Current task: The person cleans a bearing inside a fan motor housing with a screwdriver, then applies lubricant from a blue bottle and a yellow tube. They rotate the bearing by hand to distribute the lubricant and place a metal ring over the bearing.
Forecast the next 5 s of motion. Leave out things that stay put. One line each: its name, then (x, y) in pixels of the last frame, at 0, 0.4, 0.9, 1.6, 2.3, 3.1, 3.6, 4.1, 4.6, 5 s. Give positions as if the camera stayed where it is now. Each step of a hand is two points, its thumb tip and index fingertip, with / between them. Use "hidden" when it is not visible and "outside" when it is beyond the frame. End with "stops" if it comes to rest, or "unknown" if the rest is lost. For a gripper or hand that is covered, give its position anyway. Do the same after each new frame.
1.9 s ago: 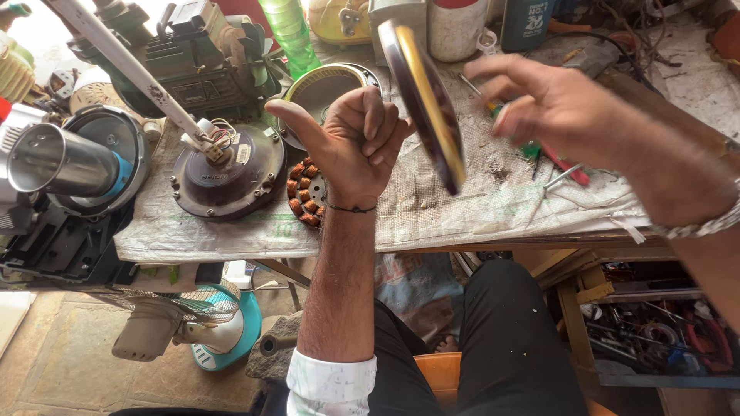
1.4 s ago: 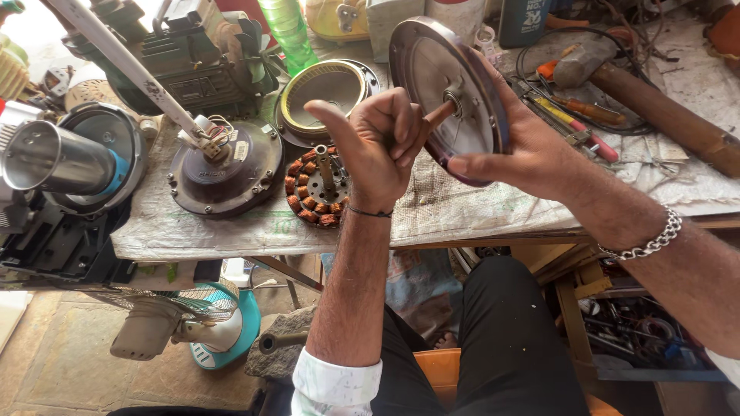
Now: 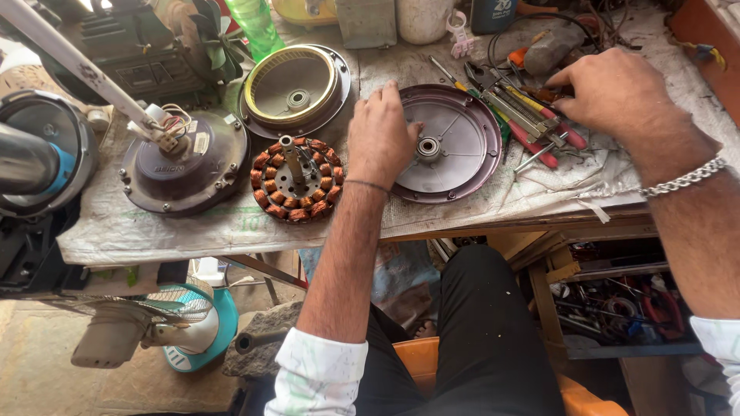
purple round fan motor cover with bearing: (435, 144) (450, 160) (447, 158) (446, 157) (444, 159) (451, 154) (443, 152) (448, 149) (444, 152) (444, 157)
small orange-handled screwdriver: (550, 95) (558, 80) (474, 151) (469, 153) hidden hidden (461, 139) (461, 141) (461, 143) (460, 153)
left hand: (419, 128)/(388, 84) (424, 145)/(394, 125) (420, 143)/(396, 113) (420, 142)/(396, 115) (416, 134)/(392, 112) (419, 133)/(395, 117) (409, 136)/(389, 125) (412, 133)/(392, 123) (407, 136)/(387, 125) (403, 141)/(385, 126)
right hand: (563, 109)/(554, 85) (562, 83)/(569, 68) (467, 164)/(468, 146) (465, 162)/(464, 144) (472, 152)/(468, 158) (468, 173)/(468, 173) (467, 149)/(463, 149) (467, 176)/(469, 177) (470, 146)/(453, 148) (473, 156)/(459, 159)

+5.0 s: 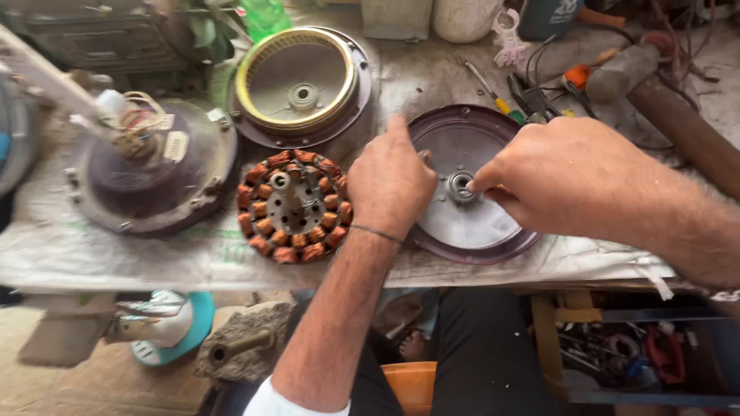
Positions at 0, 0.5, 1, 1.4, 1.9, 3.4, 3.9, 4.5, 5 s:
purple round fan motor cover with bearing: (469, 185) (482, 193) (484, 197) (483, 198) (479, 195) (481, 193) stops
small orange-handled screwdriver: (495, 187) (507, 205) (507, 206) (499, 211) (490, 199) (500, 170) (510, 198) (500, 200) hidden
left hand: (421, 159)/(399, 137) (447, 161)/(419, 132) (433, 185)/(404, 152) (438, 173)/(407, 165) (433, 172)/(407, 167) (422, 159)/(404, 158) (427, 165)/(406, 163) stops
right hand: (512, 196)/(492, 194) (527, 232)/(515, 210) (531, 230)/(511, 211) (550, 246)/(521, 212) (513, 203)/(497, 206) (494, 190)/(480, 189) (525, 215)/(503, 202) (520, 216)/(509, 208) (518, 222)/(513, 213)

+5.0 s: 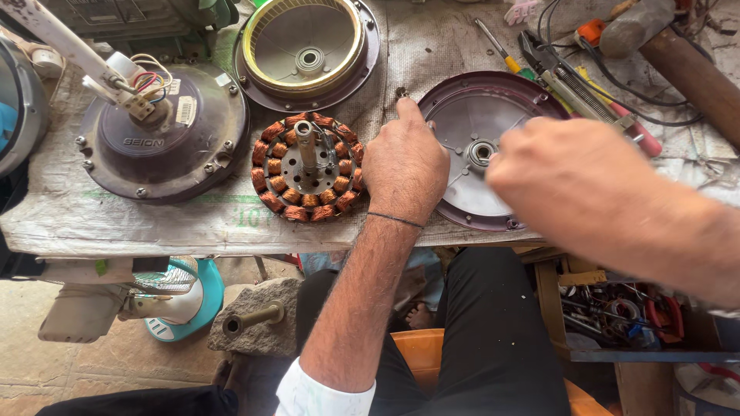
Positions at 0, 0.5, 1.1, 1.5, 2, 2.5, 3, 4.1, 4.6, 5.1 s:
purple round fan motor cover with bearing: (488, 150) (487, 151) (491, 157) (489, 153) (488, 161) (490, 160) (488, 156) (489, 166) stops
small orange-handled screwdriver: hidden hidden (511, 135) (508, 143) (504, 153) (498, 155) (496, 143) (515, 163) (534, 170) (525, 168)
left hand: (430, 126)/(410, 122) (428, 131)/(412, 131) (427, 129)/(412, 125) (427, 128)/(413, 124) (429, 136)/(411, 136) (429, 129)/(409, 130) (426, 128)/(407, 127) (429, 161)/(384, 167) (450, 142)/(418, 114) (450, 142)/(419, 117)
right hand: (523, 179)/(518, 170) (505, 140)/(510, 143) (512, 148)/(506, 147) (508, 196)/(516, 198) (521, 147)/(522, 149) (538, 149)/(545, 159) (520, 139)/(524, 145) (532, 167)/(528, 165) (548, 181)/(544, 172) (542, 189)/(536, 175)

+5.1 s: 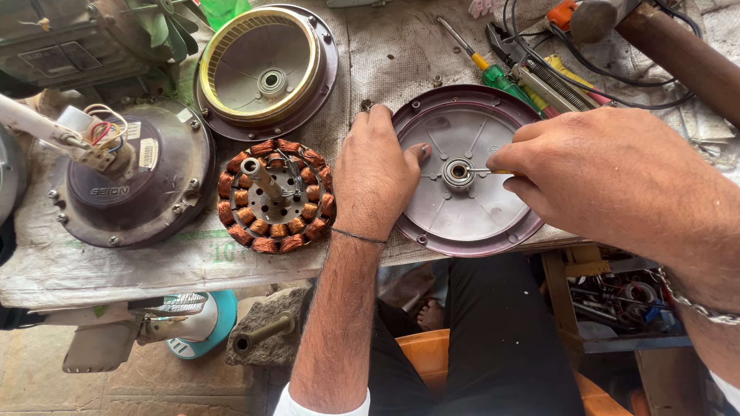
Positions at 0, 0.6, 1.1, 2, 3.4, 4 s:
purple round fan motor cover with bearing: (464, 171) (467, 171) (475, 170) (466, 173) (467, 174) (453, 184)
small orange-handled screwdriver: (499, 171) hidden hidden (470, 162) (472, 158) (466, 178)
left hand: (423, 150)/(388, 128) (427, 145)/(399, 112) (436, 114)/(418, 117) (414, 123)/(408, 111) (449, 115)/(452, 93) (450, 133)/(444, 97)
right hand: (519, 192)/(513, 177) (524, 189)/(529, 184) (524, 196)/(541, 188) (485, 161)/(478, 169) (477, 169)/(471, 174) (493, 190)/(464, 188)

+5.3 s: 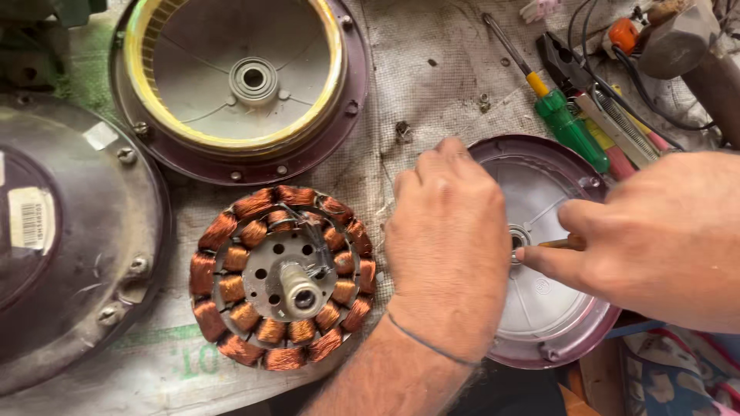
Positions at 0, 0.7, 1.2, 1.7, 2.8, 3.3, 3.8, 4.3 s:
purple round fan motor cover with bearing: (515, 250) (546, 241) (522, 234) (509, 227) (494, 216) (489, 212) (499, 225) (498, 222)
small orange-handled screwdriver: (557, 245) (610, 235) (568, 232) (534, 231) (545, 214) (565, 227) (548, 246) (528, 237)
left hand: (463, 199)/(451, 171) (472, 179)/(464, 137) (475, 167)/(485, 149) (489, 157)/(492, 136) (456, 149)/(456, 144) (477, 144)/(456, 138) (488, 159)/(486, 136) (489, 153)/(474, 139)
right hand: (601, 269)/(539, 256) (583, 267)/(543, 253) (585, 246)/(521, 231) (566, 244)/(578, 226) (543, 237)/(546, 223) (557, 246)/(557, 224) (564, 258)/(585, 245) (545, 262)/(566, 240)

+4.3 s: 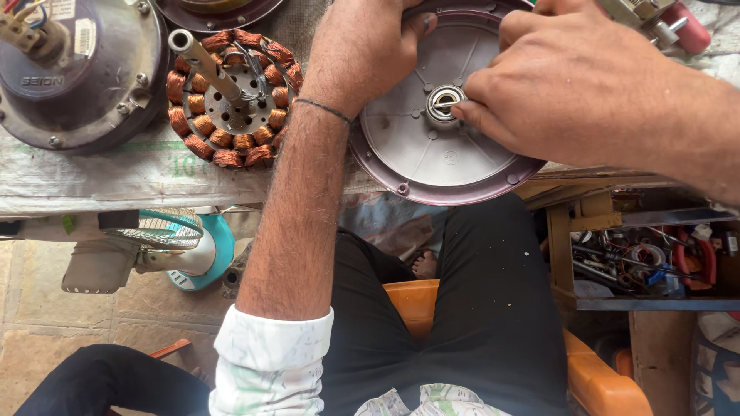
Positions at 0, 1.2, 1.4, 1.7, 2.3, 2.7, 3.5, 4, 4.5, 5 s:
small orange-handled screwdriver: (467, 103) (509, 99) (515, 121) (518, 124) (514, 128) (502, 121) (478, 100) (464, 88) (474, 85) (463, 101)
left hand: (428, 20)/(418, 12) (423, 17)/outside (426, 16)/outside (426, 17)/outside (426, 14)/outside (422, 14)/outside (417, 17)/(399, 16) (414, 22)/(386, 25) (419, 23)/(393, 29) (433, 42)/(404, 23)
right hand: (478, 124)/(514, 111) (509, 121)/(498, 95) (516, 143)/(509, 114) (516, 145)/(505, 117) (509, 148)/(501, 118) (497, 142)/(499, 117) (481, 150)/(489, 154) (485, 87)/(482, 86) (491, 73)/(504, 68) (471, 102)/(506, 72)

